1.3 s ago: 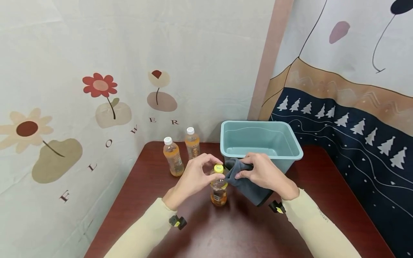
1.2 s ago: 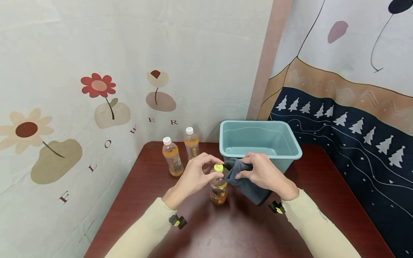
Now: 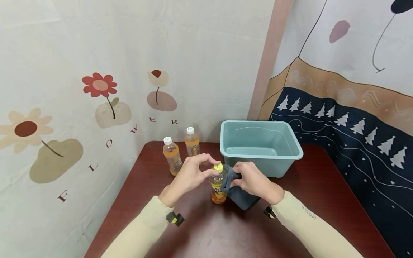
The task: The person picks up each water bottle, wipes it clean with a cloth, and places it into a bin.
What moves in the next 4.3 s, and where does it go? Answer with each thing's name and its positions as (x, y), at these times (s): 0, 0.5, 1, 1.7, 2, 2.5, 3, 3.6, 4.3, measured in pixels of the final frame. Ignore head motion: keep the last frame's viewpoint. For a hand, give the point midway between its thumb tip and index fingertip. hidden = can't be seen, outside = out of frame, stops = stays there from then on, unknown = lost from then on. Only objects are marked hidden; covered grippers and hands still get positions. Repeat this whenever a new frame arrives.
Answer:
dark gray cloth: (240, 193) (238, 203) (240, 202) (238, 186) (238, 186) (239, 190) (238, 198) (237, 206) (242, 192)
right hand: (223, 181) (221, 193) (221, 191) (219, 173) (219, 174) (222, 178) (223, 186) (222, 194) (222, 179)

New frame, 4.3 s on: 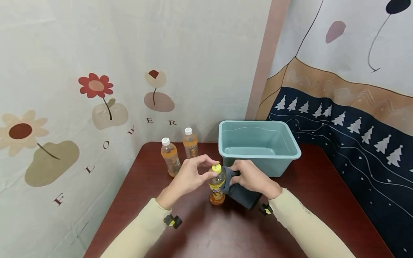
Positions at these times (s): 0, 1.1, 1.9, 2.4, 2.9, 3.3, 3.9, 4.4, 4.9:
yellow-capped drink bottle: (217, 186) (216, 188) (217, 186) (217, 186) (216, 187) (215, 189) (218, 184) (223, 145) (233, 120)
dark gray cloth: (241, 193) (237, 189) (237, 205) (238, 204) (243, 190) (237, 186) (247, 187) (265, 195) (269, 199)
left hand: (212, 171) (212, 170) (212, 170) (213, 171) (212, 172) (211, 172) (213, 165) (216, 119) (227, 95)
right hand: (220, 180) (220, 178) (220, 195) (220, 193) (219, 180) (215, 174) (229, 176) (245, 181) (251, 185)

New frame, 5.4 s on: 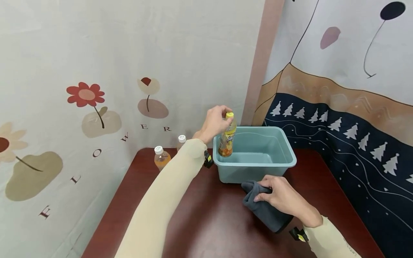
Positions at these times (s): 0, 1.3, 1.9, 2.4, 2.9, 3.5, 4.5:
white-capped tea bottle: (162, 161) (162, 161) (162, 161) (163, 169) (168, 170) (186, 179) (212, 195)
dark gray cloth: (265, 210) (266, 215) (266, 217) (266, 218) (267, 218) (257, 207) (238, 197)
left hand: (227, 115) (217, 122) (170, 137) (155, 150) (159, 152) (181, 163) (211, 179)
right hand: (248, 195) (248, 200) (250, 202) (249, 204) (250, 204) (245, 195) (227, 186)

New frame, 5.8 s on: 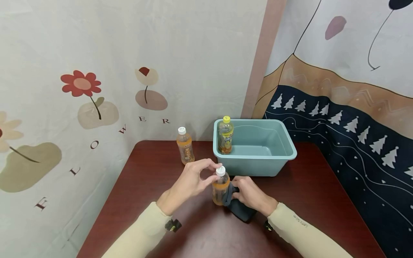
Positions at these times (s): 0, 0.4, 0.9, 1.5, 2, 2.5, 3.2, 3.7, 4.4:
dark gray cloth: (238, 206) (239, 209) (237, 202) (236, 194) (236, 194) (239, 208) (238, 208) (238, 195) (235, 193)
right hand: (223, 193) (223, 196) (223, 187) (220, 179) (222, 182) (223, 196) (224, 192) (222, 180) (219, 179)

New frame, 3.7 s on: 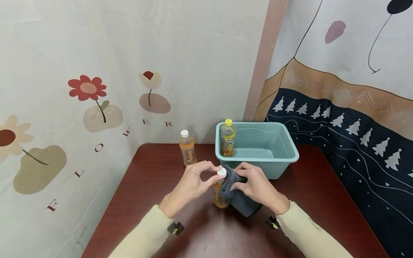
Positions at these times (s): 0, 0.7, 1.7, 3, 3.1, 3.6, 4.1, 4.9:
dark gray cloth: (240, 197) (237, 195) (240, 210) (243, 197) (240, 195) (239, 195) (241, 196) (247, 195)
right hand: (224, 182) (221, 181) (227, 201) (225, 182) (223, 181) (222, 181) (226, 181) (232, 179)

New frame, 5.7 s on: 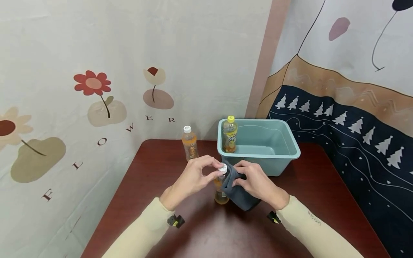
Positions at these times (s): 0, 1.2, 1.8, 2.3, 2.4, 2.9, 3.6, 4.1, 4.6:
dark gray cloth: (239, 192) (241, 203) (238, 192) (232, 193) (233, 193) (240, 202) (240, 207) (241, 202) (239, 193)
right hand: (225, 179) (225, 187) (222, 175) (219, 178) (220, 178) (225, 188) (226, 197) (224, 186) (222, 176)

